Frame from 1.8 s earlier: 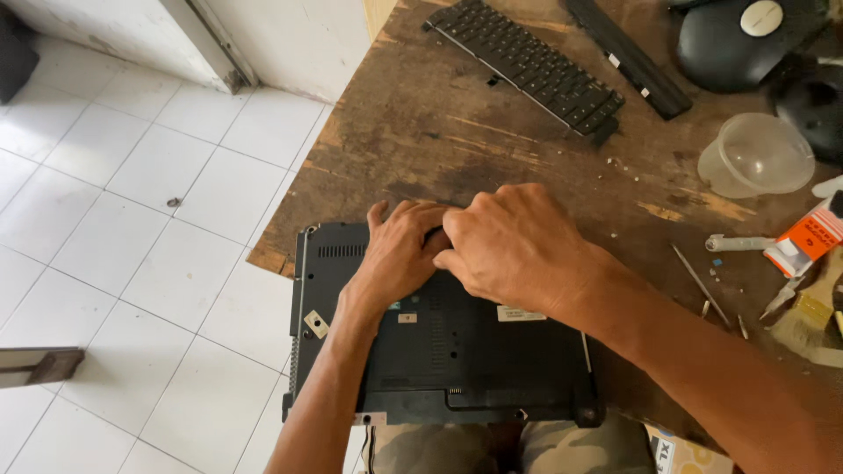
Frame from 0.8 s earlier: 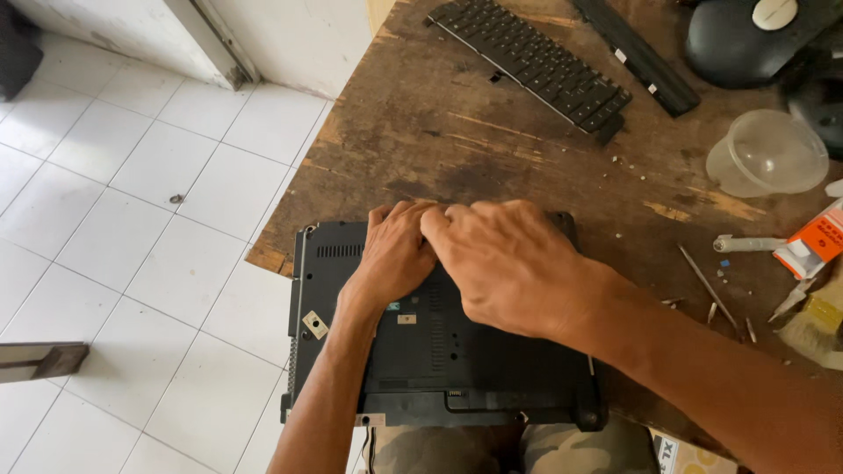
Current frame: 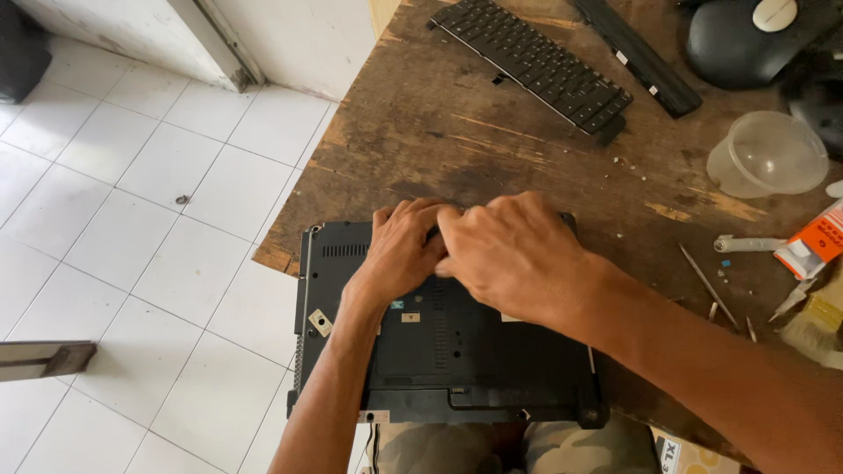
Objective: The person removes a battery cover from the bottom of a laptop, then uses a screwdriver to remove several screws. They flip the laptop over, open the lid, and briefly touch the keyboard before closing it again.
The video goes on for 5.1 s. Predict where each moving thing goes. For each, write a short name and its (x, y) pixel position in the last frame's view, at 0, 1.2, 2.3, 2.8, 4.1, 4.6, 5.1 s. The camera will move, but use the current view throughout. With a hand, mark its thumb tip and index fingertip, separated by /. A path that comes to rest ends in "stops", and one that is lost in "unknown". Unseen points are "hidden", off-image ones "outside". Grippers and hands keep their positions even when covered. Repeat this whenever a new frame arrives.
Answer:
right hand: (446, 253)/(467, 241) (587, 221)/(574, 213) (738, 287)/(726, 294) (702, 301)/(696, 282) (682, 296)/(688, 295) (703, 285)/(695, 253) (476, 260)/(465, 260)

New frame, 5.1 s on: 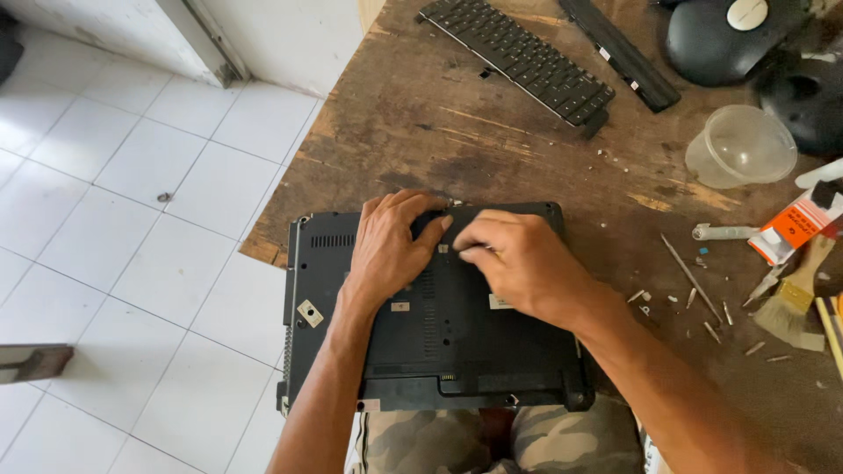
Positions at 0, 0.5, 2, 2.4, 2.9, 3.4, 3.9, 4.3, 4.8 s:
red and yellow screwdriver: hidden hidden (494, 239) (490, 251) (493, 242) (497, 232) (472, 244) (455, 252) (451, 245)
left hand: (448, 222)/(448, 210) (447, 222)/(449, 210) (445, 250)/(445, 245) (446, 249)/(454, 246) (448, 258)/(458, 255) (441, 251)/(449, 244) (423, 257)/(443, 241) (424, 262)/(446, 259) (460, 253)/(455, 243)
right hand: (464, 247)/(453, 247) (448, 251)/(454, 260) (445, 238)/(444, 239) (479, 257)/(460, 230) (474, 260)/(461, 248) (480, 243)/(482, 218) (459, 252)/(466, 245) (457, 254)/(450, 253) (452, 245)/(457, 236)

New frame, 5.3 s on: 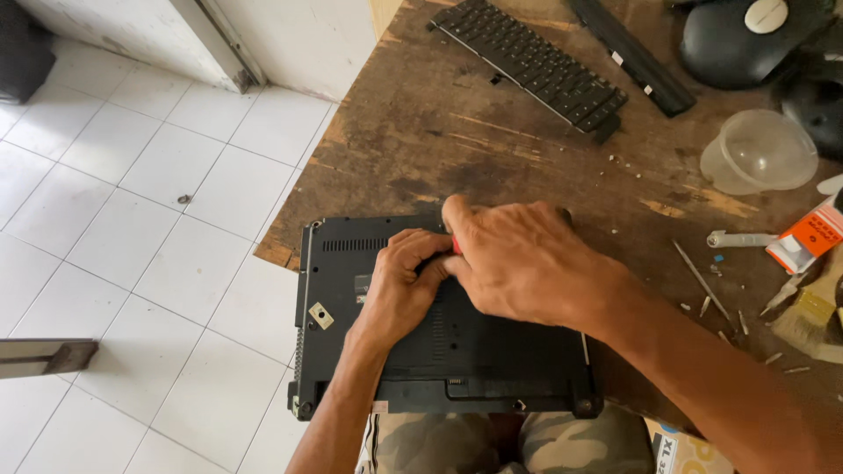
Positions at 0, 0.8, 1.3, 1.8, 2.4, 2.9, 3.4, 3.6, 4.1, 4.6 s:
black laptop: (443, 313) (443, 314) (444, 312) (446, 314) (440, 315) (442, 321) (437, 323) (437, 323) (438, 321) (415, 311)
red and yellow screwdriver: (456, 245) hidden hidden (445, 244) (639, 255) (615, 243) (626, 248) (670, 252) stops
left hand: (464, 262)/(461, 250) (453, 259)/(448, 274) (448, 241)/(459, 222) (449, 246)/(461, 219) (476, 237)/(465, 217) (478, 240)/(476, 217) (470, 238)/(468, 214) (465, 236)/(460, 201) (321, 290)/(299, 332) (271, 313)/(280, 304)
right hand: (452, 261)/(464, 235) (461, 254)/(454, 245) (457, 249)/(458, 236) (438, 248)/(461, 238) (635, 265)/(635, 239) (567, 271)/(582, 240) (602, 303)/(590, 267) (628, 285)/(625, 254) (541, 312)/(581, 276) (556, 321)/(575, 268)

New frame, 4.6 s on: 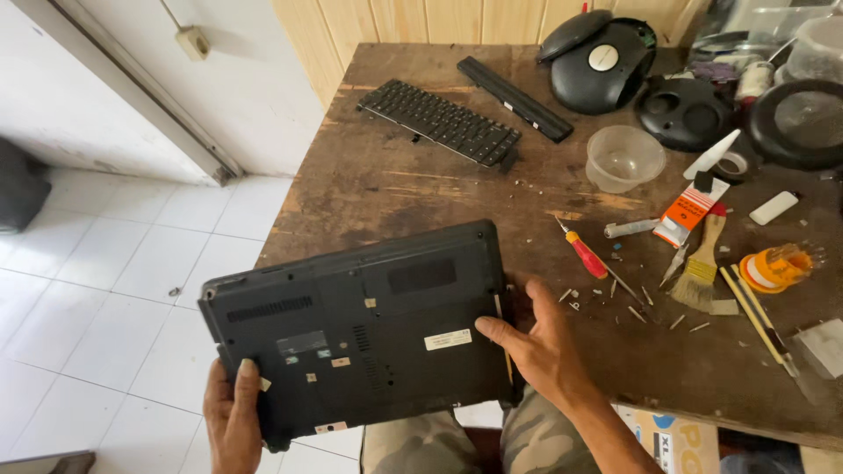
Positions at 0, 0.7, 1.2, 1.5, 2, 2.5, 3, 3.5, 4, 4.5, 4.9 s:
black laptop: (365, 336) (353, 322) (361, 323) (360, 323) (361, 322) (374, 325) (372, 329) (387, 340) (379, 338) (395, 322) (395, 326)
left hand: (246, 363)/(255, 356) (214, 351)/(223, 339) (226, 350)/(235, 331) (226, 354)/(232, 330) (226, 354)/(228, 330) (230, 369)/(228, 351) (232, 366)/(235, 349) (287, 360)/(295, 368) (288, 354)/(243, 345) (422, 265)/(406, 231) (433, 258)/(420, 233)
right hand: (480, 320)/(491, 275) (470, 307)/(482, 254) (480, 309)/(496, 259) (483, 310)/(497, 262) (488, 309)/(501, 260) (508, 301)/(518, 255) (500, 297)/(512, 253) (485, 290)/(493, 247) (572, 297)/(563, 281) (642, 329)/(638, 304) (571, 315)/(570, 313)

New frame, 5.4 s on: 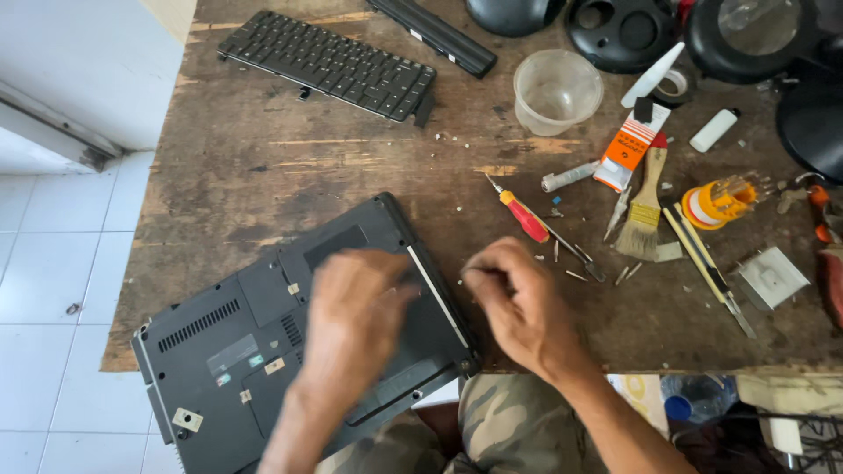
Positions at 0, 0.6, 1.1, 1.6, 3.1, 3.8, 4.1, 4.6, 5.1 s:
red and yellow screwdriver: (522, 215) (522, 215) (522, 215) (522, 215) (619, 212) hidden hidden hidden hidden
left hand: (410, 287)/(408, 265) (429, 328)/(443, 330) (268, 247)/(277, 234) (259, 248)/(259, 222) (264, 248)/(264, 235) (272, 251)/(264, 240) (270, 252)/(262, 241) (269, 250)/(259, 238) (272, 249)/(261, 232)
right hand: (471, 274)/(468, 275) (468, 312)/(474, 332) (494, 358)/(492, 342) (503, 263)/(503, 258) (634, 186)/(615, 175) (568, 201)/(558, 201) (544, 199)/(538, 192) (519, 235)/(516, 225) (510, 239)/(517, 230)

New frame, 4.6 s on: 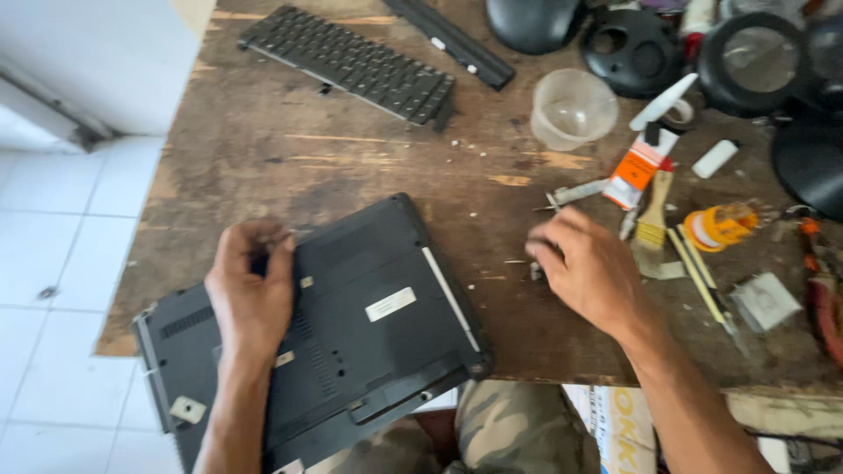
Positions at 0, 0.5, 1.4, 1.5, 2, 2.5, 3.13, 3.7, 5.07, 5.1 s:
black laptop: (311, 336) (312, 346) (302, 356) (299, 355) (300, 354) (296, 357) (298, 340) (283, 335) stops
red and yellow screwdriver: hidden hidden (330, 214) (324, 213) (316, 217) (331, 212) (336, 211) (309, 224) (306, 215) (306, 215)
left hand: (284, 244)/(275, 230) (289, 243)/(279, 224) (288, 242)/(273, 217) (286, 244)/(272, 217) (292, 247)/(273, 218) (309, 244)/(280, 222) (327, 257)/(269, 221) (302, 266)/(265, 243) stops
right hand: (533, 246)/(530, 236) (522, 250)/(528, 242) (301, 220)/(298, 212) (299, 225)/(291, 214) (290, 237)/(297, 235) (304, 242)/(320, 242) (310, 240)/(321, 246) (297, 242)/(307, 240) (291, 239)/(298, 244) (291, 238)/(298, 243)

